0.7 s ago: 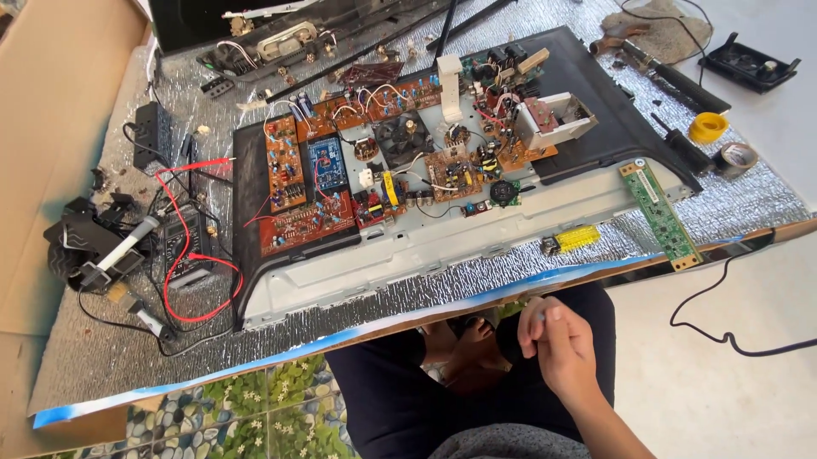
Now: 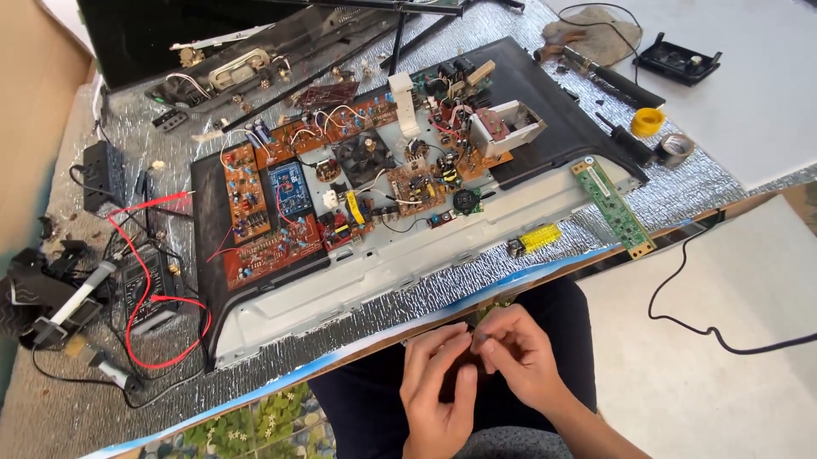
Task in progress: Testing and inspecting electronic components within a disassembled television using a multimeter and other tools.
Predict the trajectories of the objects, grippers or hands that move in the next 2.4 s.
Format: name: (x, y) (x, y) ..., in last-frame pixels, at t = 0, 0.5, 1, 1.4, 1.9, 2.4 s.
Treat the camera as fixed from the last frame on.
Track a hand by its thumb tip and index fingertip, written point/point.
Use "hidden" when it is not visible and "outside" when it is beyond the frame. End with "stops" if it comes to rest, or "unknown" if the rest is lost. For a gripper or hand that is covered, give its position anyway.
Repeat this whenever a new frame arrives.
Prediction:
small dark electronic component: (479, 338) (479, 362) (483, 361) (480, 363) (483, 358) (474, 372)
left hand: (468, 367)/(472, 341) (481, 367)/(481, 355) (487, 373)/(485, 356) (478, 367)/(481, 355) (478, 375)/(482, 349) (463, 376)/(470, 365)
right hand: (493, 339)/(486, 341) (486, 355)/(490, 373) (486, 359)/(496, 376) (480, 360)/(488, 377) (482, 361)/(485, 375) (479, 368)/(474, 374)

